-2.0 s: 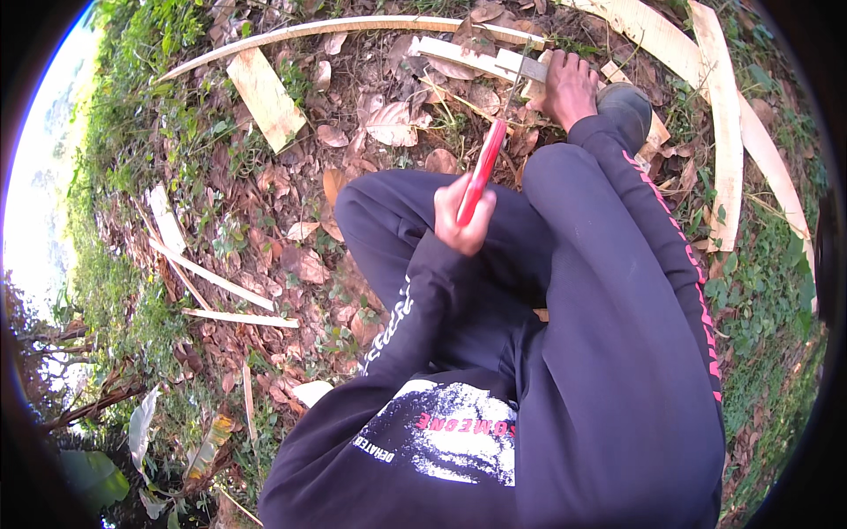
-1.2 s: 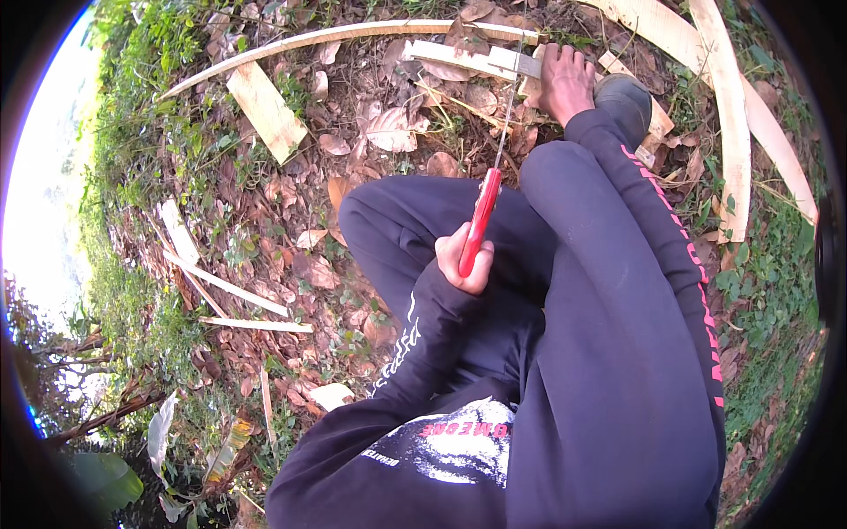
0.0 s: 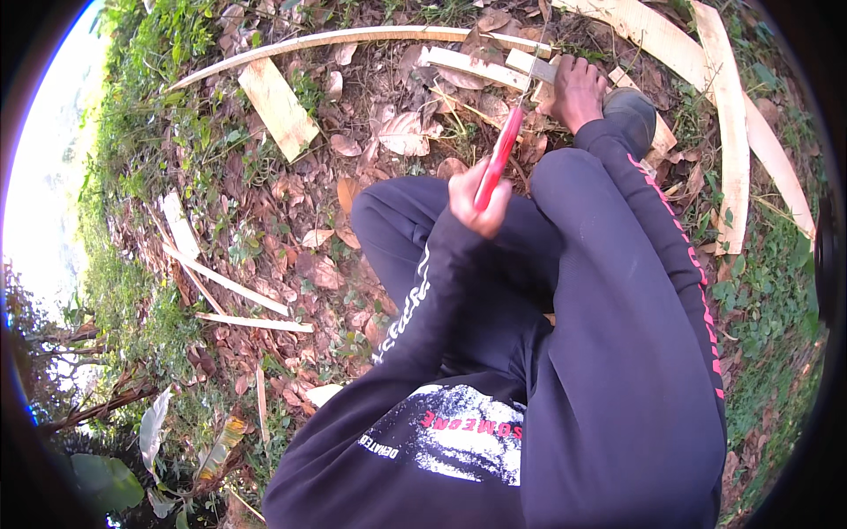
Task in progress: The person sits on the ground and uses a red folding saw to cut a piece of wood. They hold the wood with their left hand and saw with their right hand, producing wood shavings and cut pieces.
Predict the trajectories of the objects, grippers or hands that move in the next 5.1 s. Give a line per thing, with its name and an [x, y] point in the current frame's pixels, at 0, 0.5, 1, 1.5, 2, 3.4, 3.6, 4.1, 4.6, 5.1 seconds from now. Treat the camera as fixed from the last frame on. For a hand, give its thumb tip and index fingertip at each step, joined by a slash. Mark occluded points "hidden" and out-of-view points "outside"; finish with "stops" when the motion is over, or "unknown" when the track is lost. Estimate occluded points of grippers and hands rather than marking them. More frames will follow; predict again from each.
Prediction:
red-handled hand saw: [516, 114] [502, 154] [494, 186] [506, 137] [521, 96] [508, 130] [506, 140] [521, 99] [526, 90] [516, 133]
left hand: [497, 190]/[498, 188] [482, 226]/[488, 213] [477, 243]/[483, 232] [492, 202]/[495, 193] [504, 172]/[504, 172] [492, 199]/[496, 191] [491, 204]/[493, 200] [508, 173]/[505, 173] [520, 161]/[519, 157] [502, 203]/[508, 193]

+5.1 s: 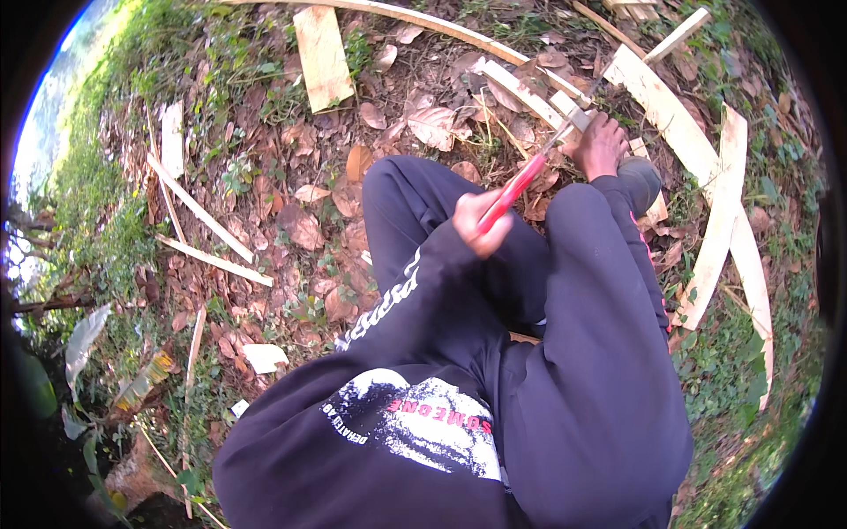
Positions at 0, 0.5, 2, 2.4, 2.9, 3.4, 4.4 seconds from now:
red-handled hand saw: [539, 160] [507, 189] [544, 144] [546, 138] [511, 186] [512, 175] [432, 77]
short brownish wooden batten: [580, 119] [569, 117] [576, 117] [575, 115] [573, 116] [570, 115] [638, 58]
left hand: [506, 217]/[513, 209] [485, 238]/[494, 226] [509, 203]/[509, 201] [508, 196]/[507, 196] [487, 229]/[489, 230] [486, 225]/[488, 223] [455, 144]/[437, 140]
right hand: [568, 146]/[600, 120] [567, 145]/[598, 117] [564, 145]/[597, 118] [566, 143]/[598, 116] [565, 142]/[598, 116] [565, 143]/[592, 115] [631, 79]/[653, 59]

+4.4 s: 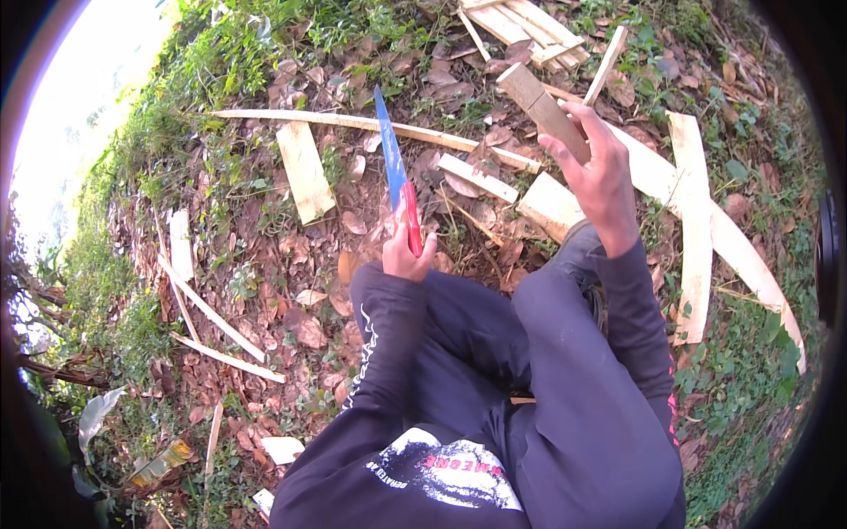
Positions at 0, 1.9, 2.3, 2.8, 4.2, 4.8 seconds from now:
red-handled hand saw: [400, 180] [409, 186] [408, 185] [411, 186] [470, 202] [497, 207]
short brownish wooden batten: [551, 119] [636, 144] [643, 166] [597, 178] [543, 179] [545, 178]
left hand: [428, 236]/[413, 235] [452, 251]/[426, 243] [450, 250]/[424, 242] [453, 247]/[428, 235] [452, 262]/[456, 266] [473, 259]/[475, 265]
right hand: [547, 142]/[566, 114] [657, 171]/[640, 155] [668, 158]/[631, 182] [578, 148]/[582, 157] [535, 203]/[557, 163] [534, 215]/[556, 171]

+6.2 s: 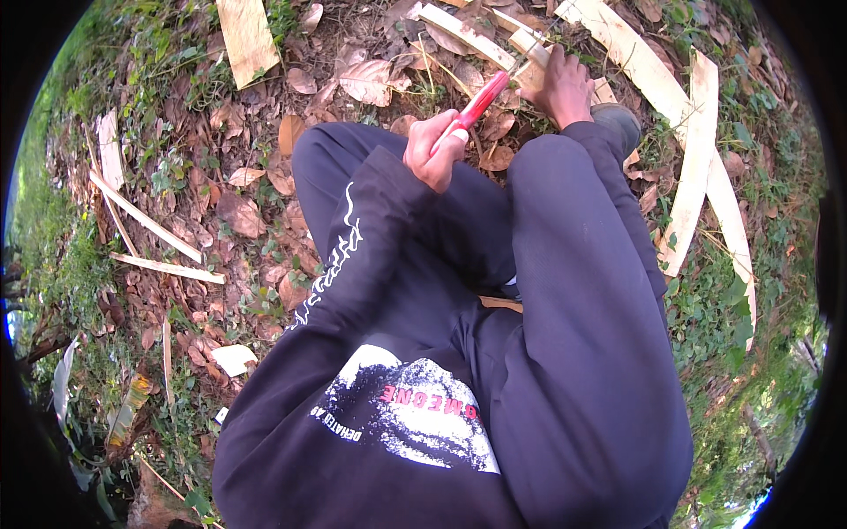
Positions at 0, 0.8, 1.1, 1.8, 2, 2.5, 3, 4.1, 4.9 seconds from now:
red-handled hand saw: [500, 79] [483, 102] [523, 62] [489, 99] [523, 64] [528, 59] [523, 57] [487, 112] [510, 70]
left hand: [458, 136]/[457, 141] [444, 171]/[442, 162] [483, 127]/[480, 123] [446, 153]/[453, 148] [486, 120]/[481, 120] [487, 117]/[481, 122] [482, 119]/[475, 126] [451, 163]/[453, 164] [472, 120]/[471, 130]

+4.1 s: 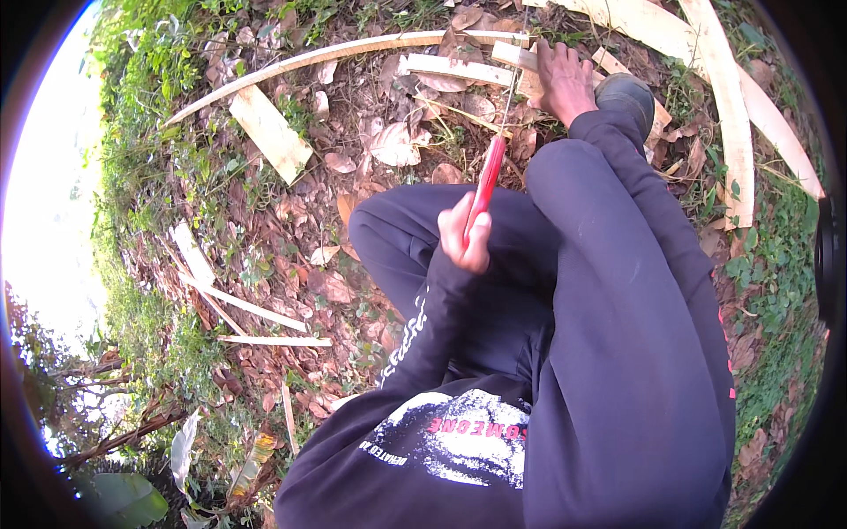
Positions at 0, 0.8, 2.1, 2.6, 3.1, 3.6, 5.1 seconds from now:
red-handled hand saw: [498, 143] [501, 91] [507, 92] [492, 136] [493, 155] [498, 107] [496, 95]
left hand: [482, 205]/[489, 202] [488, 156]/[493, 163] [493, 152]/[496, 160] [472, 193]/[479, 201] [480, 206]/[489, 205] [479, 177]/[490, 178] [482, 157]/[494, 166]
right hand: [538, 98]/[543, 40] [532, 101]/[537, 39] [536, 99]/[539, 41] [535, 97]/[541, 41] [537, 98]/[543, 40] [536, 95]/[539, 43] [536, 41]/[547, 59]

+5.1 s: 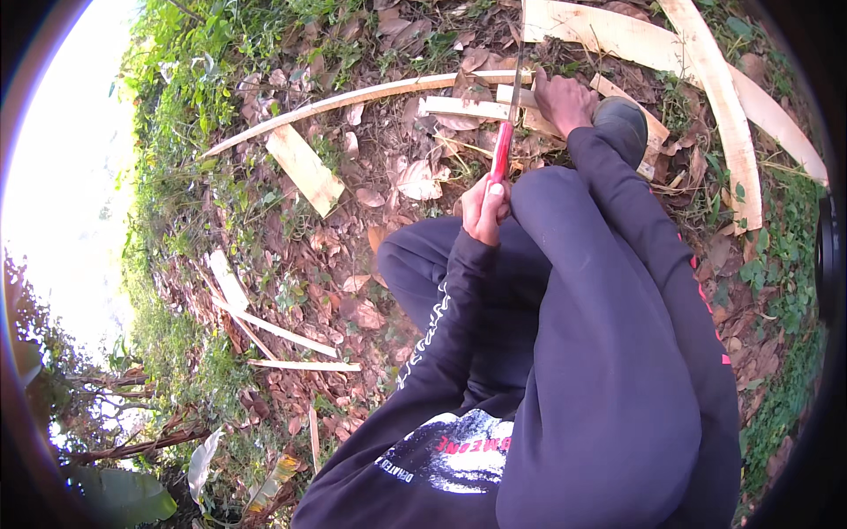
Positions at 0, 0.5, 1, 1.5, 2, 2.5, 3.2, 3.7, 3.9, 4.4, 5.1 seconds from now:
red-handled hand saw: [506, 128] [511, 151] [513, 156] [508, 182] [507, 181] [509, 139] [493, 189] [505, 117] [500, 171] [502, 193] [515, 103]
left hand: [496, 186]/[508, 193] [491, 186]/[507, 218] [500, 193]/[514, 227] [497, 201]/[507, 243] [495, 204]/[506, 240] [492, 176]/[504, 212] [482, 232]/[486, 257] [496, 167]/[505, 195] [488, 203]/[494, 230] [494, 221]/[497, 253] [502, 143]/[509, 178]

